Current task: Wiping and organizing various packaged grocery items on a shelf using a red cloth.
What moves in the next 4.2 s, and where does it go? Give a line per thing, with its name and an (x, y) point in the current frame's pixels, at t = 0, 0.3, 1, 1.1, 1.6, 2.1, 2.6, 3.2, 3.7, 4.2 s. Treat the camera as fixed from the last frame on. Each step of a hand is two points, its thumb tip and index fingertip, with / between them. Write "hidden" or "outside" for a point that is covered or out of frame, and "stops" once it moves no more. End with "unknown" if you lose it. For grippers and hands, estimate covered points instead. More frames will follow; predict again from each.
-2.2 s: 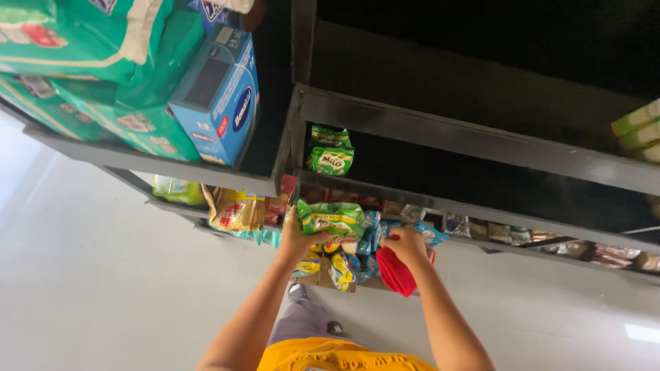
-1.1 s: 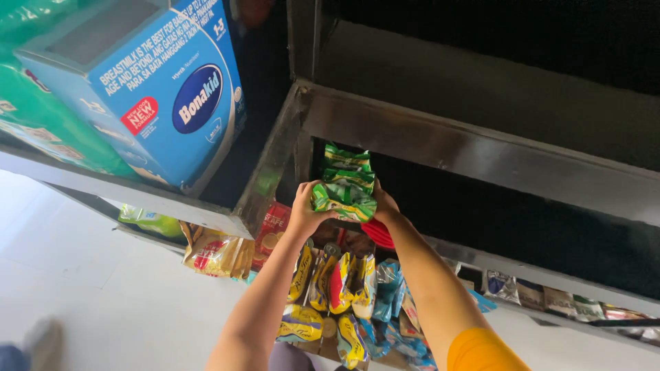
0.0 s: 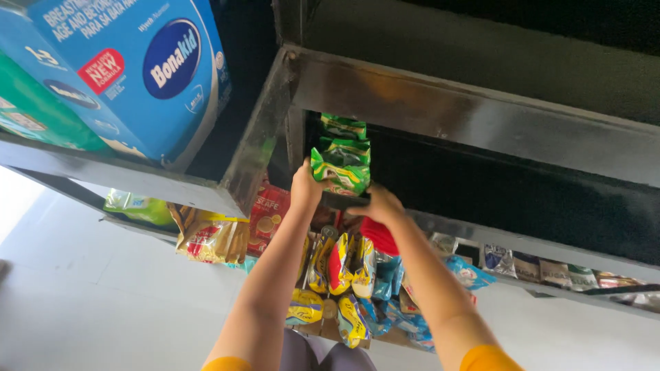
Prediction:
green Milo pouch: (340, 175) (342, 168) (348, 171) (349, 174) (343, 168) (352, 179) (323, 182) stops
red cloth: (378, 236) (362, 233) (375, 227) (374, 227) (371, 227) (378, 229) (386, 236) outside outside outside
left hand: (333, 182)/(318, 159) (329, 184)/(314, 160) (331, 181)/(319, 162) (331, 181)/(318, 162) (335, 177)/(316, 146) (332, 165)/(337, 153) (354, 220)/(342, 190) outside/(358, 349) outside outside
right hand: (354, 221)/(365, 191) (343, 190)/(360, 187) (347, 196)/(362, 193) (347, 199)/(358, 192) (344, 196)/(356, 195) (352, 199)/(363, 185) (407, 197)/(405, 197) outside/(388, 370) outside outside

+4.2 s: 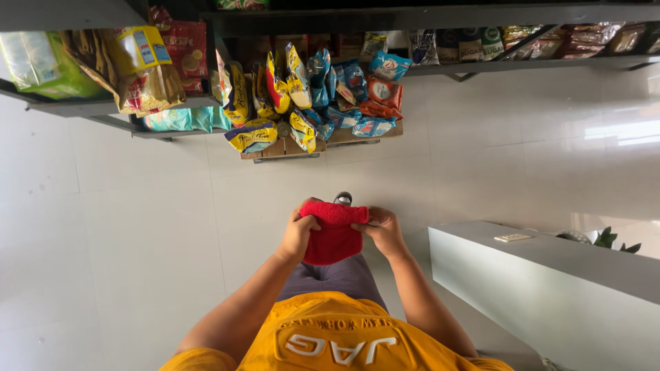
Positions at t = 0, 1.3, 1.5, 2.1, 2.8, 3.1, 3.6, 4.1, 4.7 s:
red cloth: (332, 232) (303, 198) (292, 207) (290, 216) (280, 158) (277, 152) (280, 154) (271, 159) (434, 137)
yellow and light blue Birch Tree pouch: (297, 78) (297, 78) (254, 109) (262, 109) (280, 113) (284, 114) (329, 106) (329, 113) (373, 143)
yellow and red Birch Tree pouch: (276, 83) (276, 83) (276, 83) (276, 83) (250, 114) (254, 107) (262, 107) (262, 112) (309, 136)
left hand: (316, 224)/(326, 211) (265, 188)/(282, 186) (252, 199)/(271, 195) (253, 200)/(271, 203) (257, 130)/(254, 132) (251, 123)/(250, 121) (256, 117)/(258, 118) (247, 124)/(247, 133) (437, 195)/(428, 154)
right hand: (354, 226)/(354, 214) (283, 118)/(289, 119) (259, 100)/(278, 103) (281, 100)/(284, 104) (303, 122)/(301, 122) (309, 122)/(308, 123) (371, 115)/(363, 105) (381, 115)/(371, 108) (433, 142)/(426, 130)

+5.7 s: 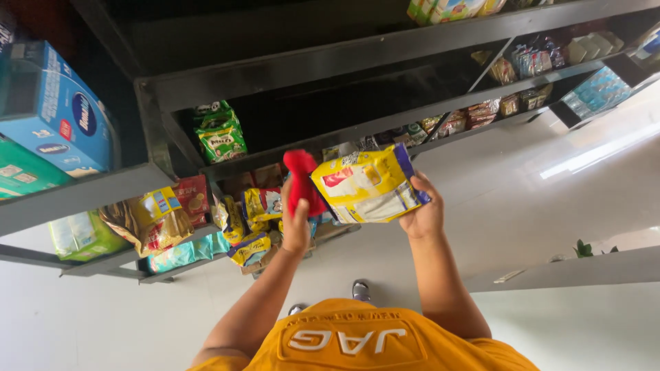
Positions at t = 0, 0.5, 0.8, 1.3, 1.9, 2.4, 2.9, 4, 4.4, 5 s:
red cloth: (302, 183) (316, 168) (366, 195) (369, 184) (319, 114) (395, 167) (383, 174) (266, 139) (338, 170) (296, 183)
yellow and light blue Birch Tree pouch: (366, 185) (373, 176) (395, 165) (377, 153) (377, 203) (386, 216) (388, 227) (361, 210) (374, 227) (343, 218)
left hand: (314, 207)/(300, 180) (344, 195)/(327, 158) (366, 207)/(348, 188) (407, 239)/(395, 187) (330, 110)/(318, 97) (401, 187)/(402, 148) (418, 191)/(405, 164) (325, 148)/(316, 145) (373, 199)/(367, 180) (295, 176)/(291, 178)
right hand: (416, 180)/(403, 167) (421, 162)/(402, 154) (413, 191)/(388, 164) (400, 207)/(367, 167) (401, 235)/(377, 197) (396, 235)/(383, 196) (405, 243)/(383, 208) (378, 230)/(350, 192) (367, 224)/(346, 202) (367, 230)/(333, 207)

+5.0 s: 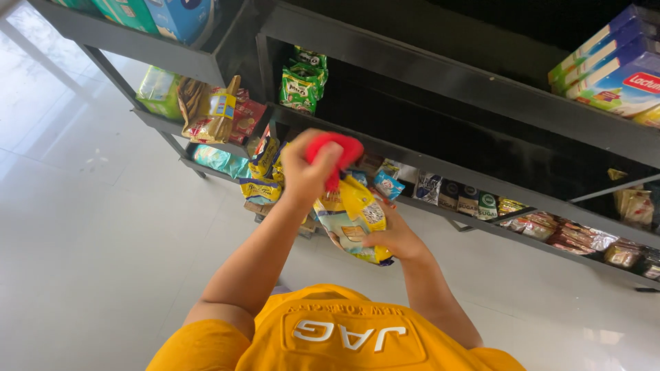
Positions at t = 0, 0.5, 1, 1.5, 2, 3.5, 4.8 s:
red cloth: (334, 154) (311, 173) (308, 159) (310, 154) (311, 159) (341, 164) (350, 165)
yellow and light blue Birch Tree pouch: (354, 217) (355, 182) (354, 162) (350, 156) (357, 181) (358, 197) (330, 210)
left hand: (336, 147)/(334, 147) (337, 200)/(333, 150) (319, 187)/(317, 134) (318, 179)/(320, 129) (316, 172)/(315, 157) (358, 177)/(354, 160) (356, 157)/(361, 162)
right hand: (364, 243)/(354, 202) (373, 204)/(375, 171) (398, 170)/(395, 159) (368, 155)/(377, 142) (388, 163)/(392, 154) (379, 184)/(382, 180) (343, 191)/(348, 182)

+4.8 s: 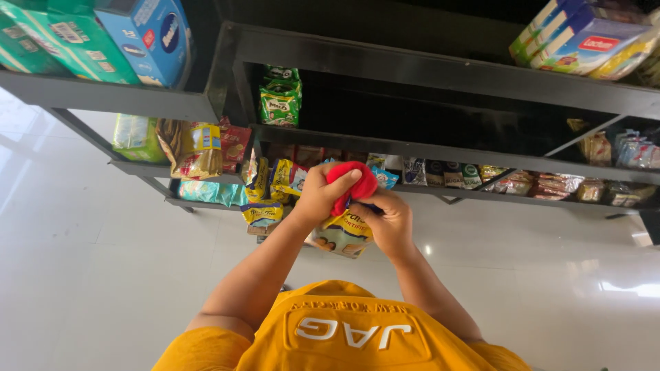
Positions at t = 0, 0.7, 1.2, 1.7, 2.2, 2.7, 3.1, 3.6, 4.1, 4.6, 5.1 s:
red cloth: (352, 182) (285, 190) (301, 194) (309, 223) (341, 194) (322, 169) (302, 156) (299, 164) (292, 172) (262, 209) (270, 231)
yellow and light blue Birch Tree pouch: (343, 231) (323, 208) (327, 215) (347, 211) (381, 167) (352, 130) (325, 115) (323, 116) (320, 121) stops
left hand: (357, 175)/(360, 176) (288, 203)/(270, 169) (305, 215)/(313, 169) (314, 231)/(329, 198) (354, 190)/(344, 168) (324, 160)/(313, 155) (306, 152)/(292, 146) (304, 161)/(290, 154) (297, 168)/(284, 164) (267, 205)/(253, 204) (275, 227)/(261, 225)
right hand: (351, 209)/(354, 200) (330, 196)/(333, 190) (343, 203)/(348, 194) (382, 193)/(388, 185) (374, 199)/(385, 174) (356, 145)/(361, 133) (329, 128)/(334, 120) (329, 127)/(333, 121) (323, 131)/(327, 123) (318, 152)/(332, 131) (301, 199)/(297, 166)

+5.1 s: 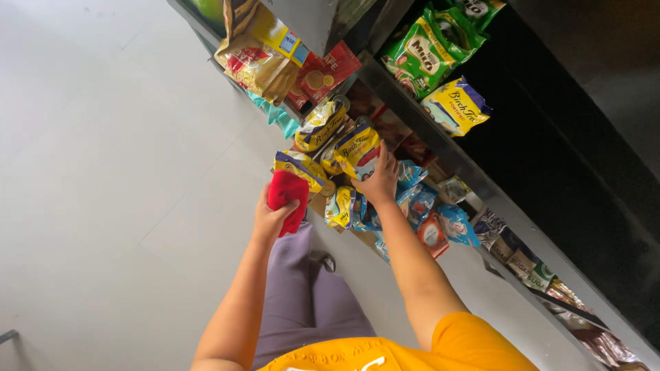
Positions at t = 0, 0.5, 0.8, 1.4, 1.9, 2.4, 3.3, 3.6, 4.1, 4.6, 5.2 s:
red cloth: (289, 200) (359, 211) (435, 271) outside outside outside outside outside outside outside outside
yellow and red Birch Tree pouch: (358, 151) (393, 184) (462, 326) outside outside outside outside outside outside outside outside
left hand: (297, 202)/(284, 182) (375, 251)/(365, 210) (465, 311)/(488, 260) outside outside outside outside outside outside outside outside
right hand: (353, 182)/(384, 141) (411, 206)/(386, 184) (439, 317)/(435, 238) outside/(528, 365) outside outside outside outside outside outside outside

